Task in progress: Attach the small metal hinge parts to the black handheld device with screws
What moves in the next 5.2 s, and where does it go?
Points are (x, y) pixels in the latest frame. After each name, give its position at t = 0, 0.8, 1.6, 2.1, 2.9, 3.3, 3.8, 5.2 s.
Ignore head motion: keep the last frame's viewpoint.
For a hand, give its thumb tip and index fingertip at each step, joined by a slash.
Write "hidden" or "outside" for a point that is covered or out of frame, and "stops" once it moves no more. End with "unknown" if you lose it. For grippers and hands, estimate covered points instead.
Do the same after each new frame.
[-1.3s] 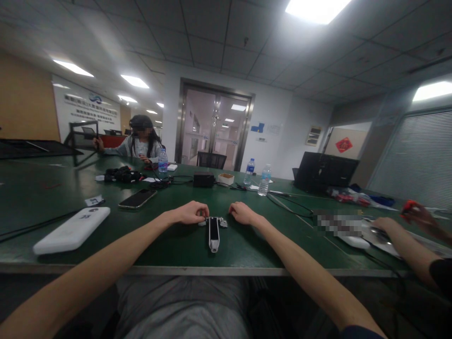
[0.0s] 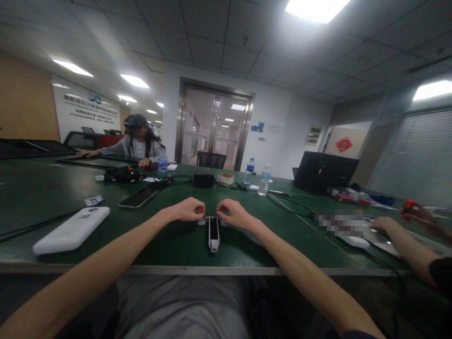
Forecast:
right hand: (218, 214)/(218, 213) (221, 220)/(219, 219) (221, 222)/(219, 220) (224, 225)/(221, 222) stops

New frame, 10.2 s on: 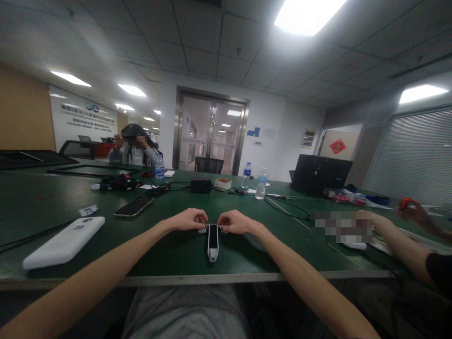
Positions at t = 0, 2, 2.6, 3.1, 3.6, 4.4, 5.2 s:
black and white handheld device: (213, 242) (230, 284) (230, 284) (219, 266) (246, 229) hidden hidden
small metal hinge: (203, 231) (203, 234) (203, 234) (202, 232) (231, 215) (252, 204) (255, 204)
small metal hinge: (224, 231) (229, 244) (229, 244) (223, 239) (246, 216) hidden hidden

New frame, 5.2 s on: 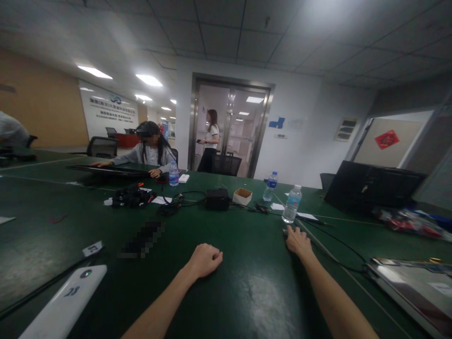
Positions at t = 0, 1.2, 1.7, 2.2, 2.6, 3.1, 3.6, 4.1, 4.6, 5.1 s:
right hand: (291, 235)/(288, 230) (291, 236)/(287, 229) (290, 235)/(286, 230) (290, 237)/(286, 229) (291, 237)/(286, 230) (290, 237)/(290, 226) (289, 232)/(300, 232) (289, 232)/(302, 232) (290, 236)/(297, 228) (294, 244)/(300, 243)

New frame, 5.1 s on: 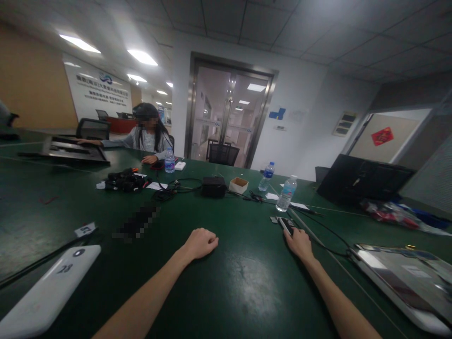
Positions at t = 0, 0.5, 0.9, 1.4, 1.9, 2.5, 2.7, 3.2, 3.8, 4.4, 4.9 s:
black and white handheld device: (287, 228) (288, 229) (287, 230) (291, 226) (289, 222) (293, 223) (292, 224) (294, 223) (251, 235) (225, 269) (225, 269)
left hand: (218, 240)/(210, 250) (219, 239)/(210, 250) (220, 240)/(211, 250) (219, 240)/(211, 250) (219, 240)/(210, 249) (219, 239)/(210, 250) (219, 240)/(211, 250) (219, 240)/(211, 250) (223, 237)/(220, 233) (223, 246)/(227, 247) (223, 247)/(228, 247)
right hand: (287, 230)/(292, 230) (287, 229)/(289, 233) (286, 229)/(288, 232) (288, 228)/(291, 229) (290, 228)/(291, 222) (292, 225)/(296, 224) (296, 224)/(296, 228) (301, 224)/(297, 234) (257, 235)/(255, 235) (281, 219)/(288, 215) (276, 214)/(282, 212)

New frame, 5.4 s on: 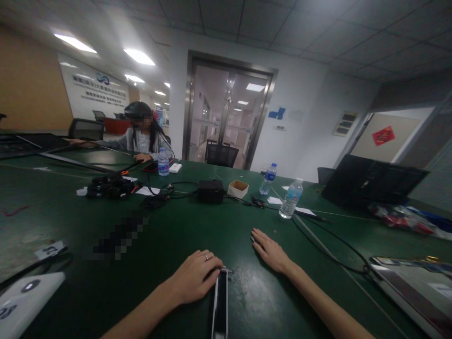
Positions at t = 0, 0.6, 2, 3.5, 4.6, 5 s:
black and white handheld device: (220, 304) (220, 304) (220, 304) (220, 304) (223, 313) (223, 316)
small metal hinge: (265, 241) (246, 268) (246, 268) (249, 268) hidden hidden
left hand: (219, 271)/(225, 271) (219, 274)/(224, 271) (219, 271)/(223, 271) (225, 272)/(224, 271) (223, 277)/(226, 275) (223, 280)/(224, 278)
right hand: (254, 244)/(251, 233) (258, 233)/(260, 227) (246, 235)/(242, 232) (255, 263)/(251, 260) (236, 272)/(229, 271) (239, 282)/(232, 279)

